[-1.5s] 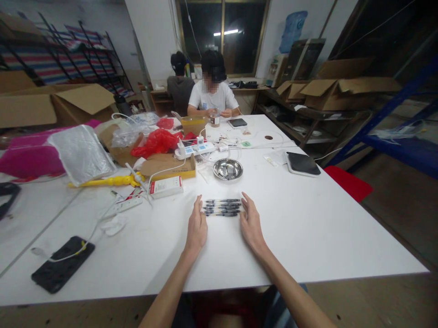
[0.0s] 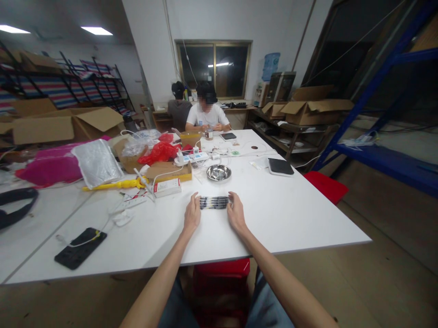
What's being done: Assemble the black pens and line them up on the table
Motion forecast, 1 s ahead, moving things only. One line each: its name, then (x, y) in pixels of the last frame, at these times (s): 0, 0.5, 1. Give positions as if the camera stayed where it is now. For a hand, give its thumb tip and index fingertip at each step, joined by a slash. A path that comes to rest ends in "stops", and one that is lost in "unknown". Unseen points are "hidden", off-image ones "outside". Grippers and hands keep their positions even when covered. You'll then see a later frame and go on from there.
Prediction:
left hand: (197, 198)/(199, 193) (198, 204)/(201, 198) (201, 215)/(202, 203)
right hand: (230, 205)/(229, 192) (229, 205)/(224, 196) (220, 209)/(218, 208)

